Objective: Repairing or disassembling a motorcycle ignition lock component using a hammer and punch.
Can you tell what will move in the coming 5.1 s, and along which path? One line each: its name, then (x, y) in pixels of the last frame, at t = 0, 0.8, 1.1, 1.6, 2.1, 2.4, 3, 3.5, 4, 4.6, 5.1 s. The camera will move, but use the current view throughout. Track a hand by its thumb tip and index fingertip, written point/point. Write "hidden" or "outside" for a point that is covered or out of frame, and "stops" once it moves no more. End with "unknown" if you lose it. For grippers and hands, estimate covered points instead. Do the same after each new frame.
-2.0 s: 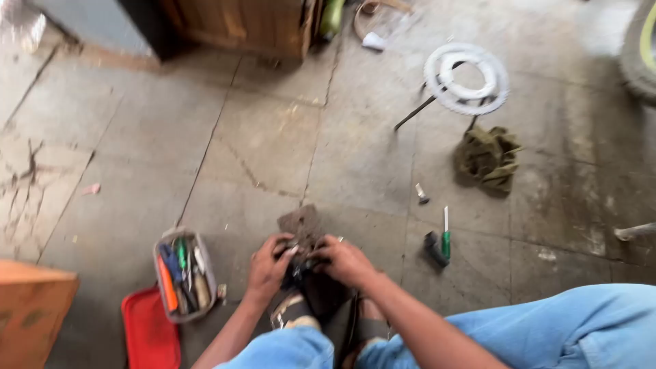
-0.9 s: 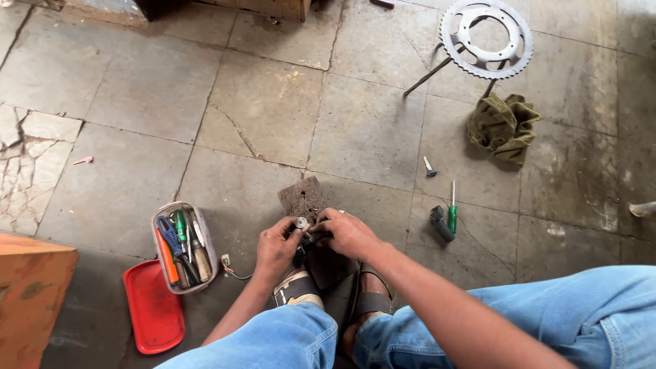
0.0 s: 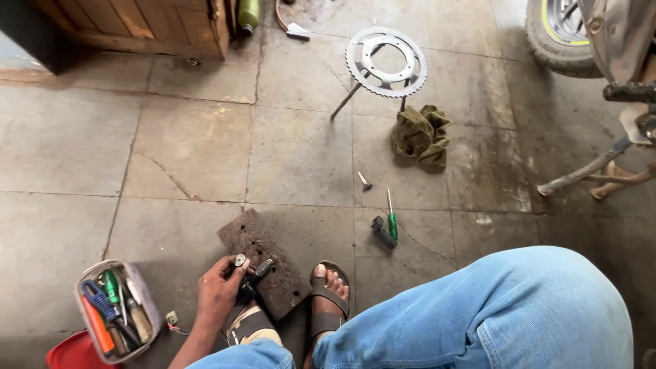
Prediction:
ball-peen hammer: hidden (459, 264) (468, 218) (361, 178) (293, 252) (292, 255) (290, 257) (293, 254) (293, 254) (296, 245) (302, 254)
round-headed metal punch: (239, 261) (242, 268) (241, 266) (250, 266) (249, 263) (251, 265) (248, 264) (253, 262) stops
black ignition lock with cable and connector: (256, 275) (256, 275) (256, 275) (256, 275) (256, 273) (258, 275) (256, 274) (259, 273) (259, 272) (240, 271) (240, 271)
left hand: (245, 266)/(247, 262) (247, 272)/(249, 270) (242, 272)/(240, 268) (255, 271)/(251, 266) (253, 269)/(253, 261) (258, 270)/(254, 265) (255, 270)/(251, 269) (256, 269)/(256, 266) (259, 268)/(257, 270) (257, 276)/(254, 273) (258, 275)/(255, 273)
right hand: (460, 236)/(470, 226) (467, 230)/(461, 235) (474, 225)/(466, 232) (339, 194)/(360, 189) (276, 266)/(278, 257) (273, 263)/(278, 258) (274, 265)/(279, 260) (274, 264)/(278, 260) (273, 264)/(278, 261) (279, 256)/(295, 248) (287, 263)/(302, 256)

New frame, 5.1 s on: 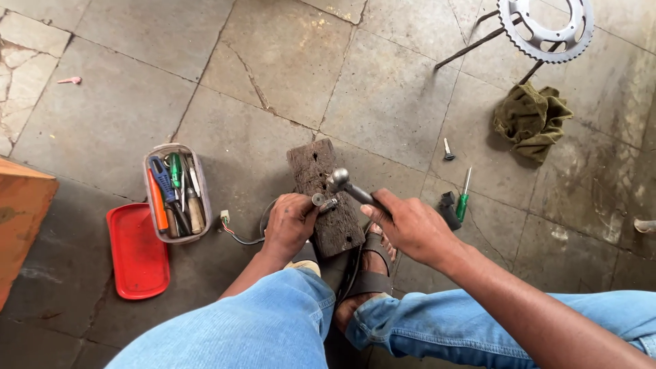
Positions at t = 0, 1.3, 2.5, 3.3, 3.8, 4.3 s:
ball-peen hammer: (380, 207) (392, 188) (385, 206) (394, 203) (385, 206) (357, 199)
round-headed metal punch: (318, 200) (325, 200) (321, 195) (324, 203) (307, 192) (321, 187)
left hand: (318, 209)/(315, 206) (316, 208)/(317, 205) (322, 204)/(321, 199) (318, 211)/(321, 205) (315, 198)/(311, 191) (328, 196)/(326, 188)
right hand: (365, 211)/(377, 208) (373, 205)/(378, 196) (367, 195)/(386, 213) (373, 211)/(385, 216) (362, 200)/(383, 207) (339, 204)/(342, 189)

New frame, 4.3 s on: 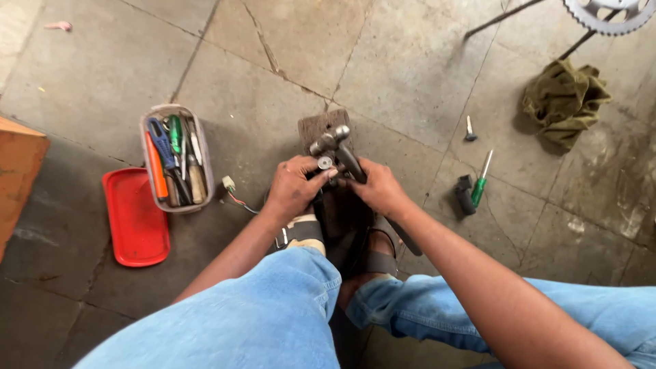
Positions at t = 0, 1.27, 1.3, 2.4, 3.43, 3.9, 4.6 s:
ball-peen hammer: (362, 178) (361, 178) (362, 178) (408, 170) (360, 177) stops
left hand: (332, 174)/(329, 164) (334, 177)/(329, 176) (333, 177)/(328, 176) (309, 197)/(313, 190) (322, 163)/(319, 155) (323, 164)/(320, 156) (330, 169)/(328, 157)
right hand: (342, 182)/(346, 166) (337, 179)/(346, 170) (336, 178)/(346, 170) (371, 189)/(385, 195) (339, 179)/(346, 165) (338, 177)/(340, 166) (338, 175)/(341, 164)

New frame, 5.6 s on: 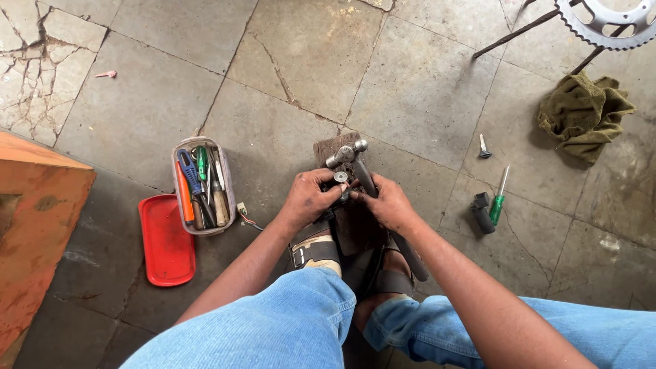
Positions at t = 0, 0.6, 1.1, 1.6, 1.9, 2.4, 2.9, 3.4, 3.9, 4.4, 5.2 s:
ball-peen hammer: (373, 195) (378, 191) (375, 184) (375, 187) (375, 187) (374, 187) (376, 187) (401, 171) (399, 213) (409, 197) (392, 189)
round-headed metal punch: (340, 177) (342, 170) (340, 168) (341, 172) (342, 173) (342, 174) (346, 180) (350, 183) (347, 190) (342, 183) (327, 156)
left hand: (343, 187)/(341, 183) (346, 177)/(341, 173) (342, 176)/(341, 169) (345, 179)/(342, 175) (345, 180)/(346, 175) (347, 183)/(350, 177) (344, 189)/(347, 181) (341, 192)/(345, 187) (341, 197)/(344, 194) (340, 191)/(337, 189) (336, 162)/(331, 169)
right hand: (351, 195)/(353, 186) (356, 191)/(358, 184) (353, 186)/(355, 176) (354, 188)/(356, 179) (353, 189)/(354, 179) (352, 189)/(354, 179) (353, 187)/(355, 179) (378, 159)/(391, 178) (383, 214)/(404, 215) (391, 191)/(412, 202) (367, 185)/(380, 187)

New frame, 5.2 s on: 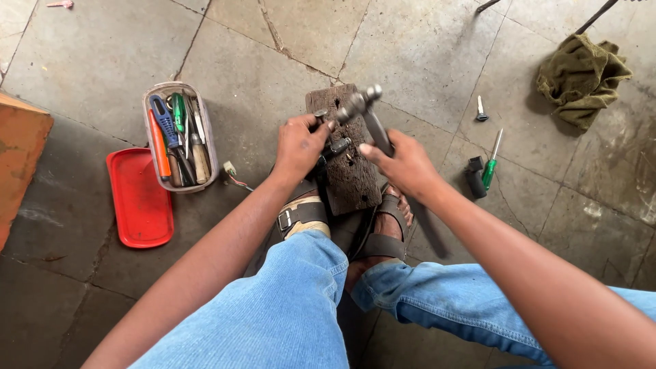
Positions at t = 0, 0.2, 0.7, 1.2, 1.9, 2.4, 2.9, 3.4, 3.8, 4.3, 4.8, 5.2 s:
ball-peen hammer: (388, 154) (368, 145) (370, 142) (371, 151) (371, 147) (370, 147) (390, 135) (394, 169) (378, 181) (409, 172) stops
round-headed metal punch: (320, 116) (316, 114) (318, 116) (330, 115) (337, 130) (341, 132) (347, 140) (340, 144) (336, 156) (335, 131) (339, 139) (341, 138)
black ignition lock with cable and connector: (334, 150) (330, 150) (333, 148) (336, 157) (342, 151) (343, 153) stops
left hand: (330, 123)/(324, 131) (326, 116)/(323, 128) (327, 123)/(317, 125) (335, 126)/(321, 134) (342, 140)/(340, 138) (342, 143)/(332, 143) (337, 152)/(339, 148) (334, 154)/(340, 147) (322, 172)/(329, 162) (344, 140)/(336, 136) (345, 149)/(338, 145) (343, 150)/(341, 144)
right hand: (363, 149)/(375, 152) (346, 142)/(349, 135) (346, 141)/(350, 137) (350, 150)/(357, 144) (347, 143)/(355, 144) (344, 144)/(355, 148) (364, 132)/(381, 147) (376, 167)/(400, 171) (376, 169)/(400, 175) (391, 156)/(404, 184) (393, 151)/(405, 183) (393, 149)/(404, 181)

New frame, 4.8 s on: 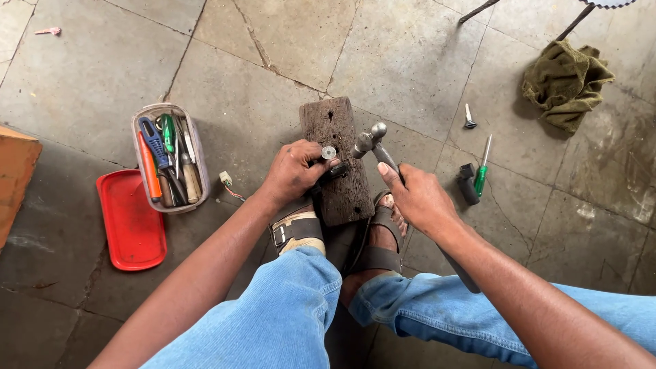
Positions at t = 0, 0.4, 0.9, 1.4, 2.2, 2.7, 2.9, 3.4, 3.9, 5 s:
ball-peen hammer: (400, 182) (399, 180) (396, 176) (396, 181) (395, 184) (374, 171) (369, 174) (371, 175) (371, 175) (499, 150)
round-headed metal punch: (328, 154) (330, 153) (335, 158) (337, 163) (311, 139) (323, 148) (324, 150) (330, 154) (331, 154) (333, 166)
left hand: (335, 164)/(328, 160) (332, 165)/(331, 159) (330, 169)/(333, 162) (327, 170)/(331, 166) (325, 147)/(325, 147) (334, 157)/(330, 156) (334, 159)/(329, 157) (335, 162)/(329, 163) (335, 164)/(323, 169) (329, 177)/(327, 173)
right hand: (382, 165)/(395, 195) (381, 163)/(395, 193) (377, 163)/(393, 194) (375, 179)/(401, 186) (372, 173)/(389, 188) (348, 168)/(351, 162) (345, 174)/(349, 167) (344, 174)/(349, 168) (345, 173)/(350, 168) (465, 179)/(437, 190)

